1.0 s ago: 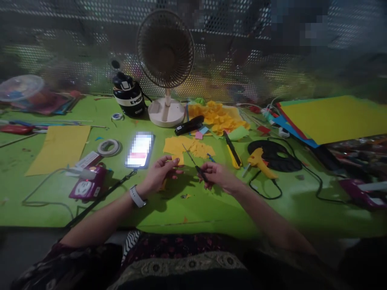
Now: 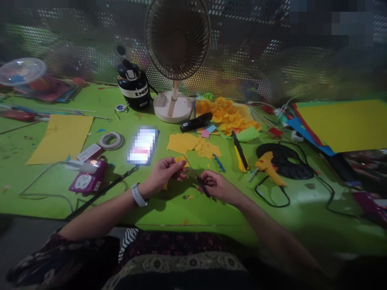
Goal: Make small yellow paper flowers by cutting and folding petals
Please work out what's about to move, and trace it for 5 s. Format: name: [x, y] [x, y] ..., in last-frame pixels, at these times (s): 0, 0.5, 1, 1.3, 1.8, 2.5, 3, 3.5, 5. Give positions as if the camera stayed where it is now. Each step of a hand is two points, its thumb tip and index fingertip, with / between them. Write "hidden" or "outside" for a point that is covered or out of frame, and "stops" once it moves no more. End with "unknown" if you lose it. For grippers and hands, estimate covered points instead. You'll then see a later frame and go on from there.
black-handled scissors: [199, 180] [199, 179] [199, 179] [200, 179] [202, 180] [202, 181] [202, 181] [204, 181] [226, 144]
small yellow paper piece: [182, 162] [181, 162] [182, 162] [184, 165] [184, 167] [185, 169] [184, 169] [184, 169] [185, 180]
left hand: [187, 163]/[181, 168] [186, 162]/[181, 168] [185, 162]/[181, 168] [187, 165]/[181, 170] [186, 164]/[183, 167] [186, 164]/[184, 167] [185, 164]/[183, 166] [185, 163]/[183, 165] [189, 174]/[184, 171]
right hand: [195, 192]/[202, 184] [196, 185]/[203, 184] [196, 187]/[204, 184] [196, 188]/[203, 185] [199, 188]/[205, 185] [199, 189]/[206, 186] [200, 189]/[206, 186] [200, 189]/[207, 186] [225, 146]/[227, 146]

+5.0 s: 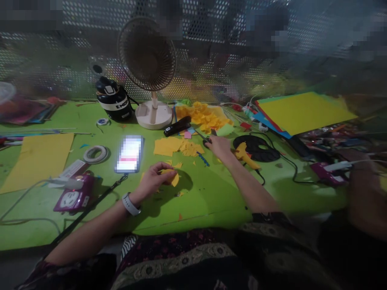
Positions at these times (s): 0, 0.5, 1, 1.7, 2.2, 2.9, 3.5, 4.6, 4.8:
small yellow paper square: hidden hidden hidden [197, 147] [184, 163] [174, 169] stops
left hand: [176, 172]/[172, 171] [177, 174]/[175, 175] [175, 178]/[176, 170] [175, 177]/[178, 171] [175, 169]/[175, 163] [173, 168]/[170, 169] [175, 169]/[172, 172] [177, 172]/[177, 171] [177, 173]/[177, 172]
right hand: [206, 144]/[208, 143] [199, 151]/[196, 145] [200, 150]/[197, 146] [202, 148]/[201, 144] [188, 164]/[187, 157] [184, 173]/[175, 169] [183, 175]/[179, 176] [181, 168]/[182, 170] [181, 168]/[182, 170]

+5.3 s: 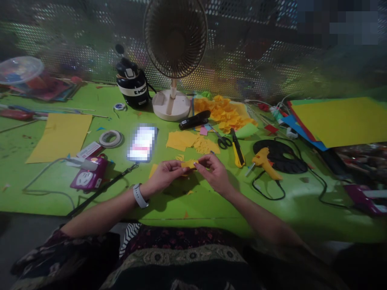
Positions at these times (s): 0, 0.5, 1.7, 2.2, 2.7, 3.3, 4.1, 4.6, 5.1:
left hand: [189, 170]/[189, 169] [188, 172]/[188, 166] [187, 170]/[186, 165] [190, 174]/[188, 165] [190, 176]/[190, 165] [190, 175]/[188, 164] [190, 174]/[188, 164] [182, 158]/[181, 150] [189, 168]/[183, 171]
right hand: [195, 165]/[198, 163] [190, 170]/[198, 171] [192, 167]/[196, 172] [190, 170]/[195, 175] [190, 171]/[197, 176] [194, 174]/[196, 173] [199, 171]/[202, 172] [196, 171]/[199, 174] [196, 174]/[192, 167]

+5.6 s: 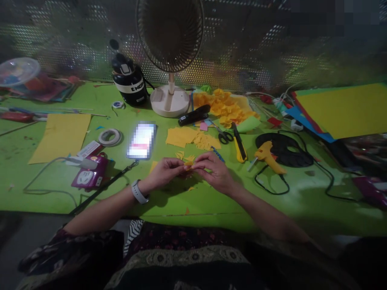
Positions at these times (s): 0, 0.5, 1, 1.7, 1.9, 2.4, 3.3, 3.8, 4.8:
black-handled scissors: [223, 135] [223, 135] [223, 135] [223, 135] [223, 135] [223, 135] [223, 135] [222, 134] [220, 144]
small yellow paper square: [189, 164] [190, 165] [190, 165] [191, 165] [192, 169] [191, 172] [191, 169] [187, 163] [183, 156]
left hand: [189, 168]/[188, 172] [189, 169]/[192, 171] [191, 171]/[193, 171] [190, 171]/[192, 171] [192, 174]/[193, 175] [195, 178]/[192, 184] [193, 171]/[191, 176] [189, 166]/[189, 167] [182, 157]/[181, 157]
right hand: [195, 169]/[191, 169] [194, 164]/[195, 167] [193, 166]/[194, 168] [192, 167]/[195, 166] [190, 166]/[196, 170] [191, 170]/[198, 175] [190, 167]/[196, 174] [223, 139]/[226, 138] [223, 154]/[222, 150]

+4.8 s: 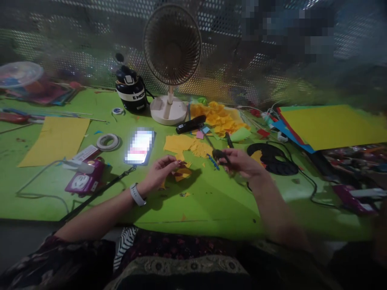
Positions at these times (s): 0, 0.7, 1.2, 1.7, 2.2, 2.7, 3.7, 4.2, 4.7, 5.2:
black-handled scissors: [215, 151] [197, 173] stops
right hand: [218, 161]/[217, 157] [195, 184]/[199, 178] [193, 185]/[198, 181] [193, 186]/[198, 180] [192, 185]/[199, 180] [192, 186]/[200, 180] stops

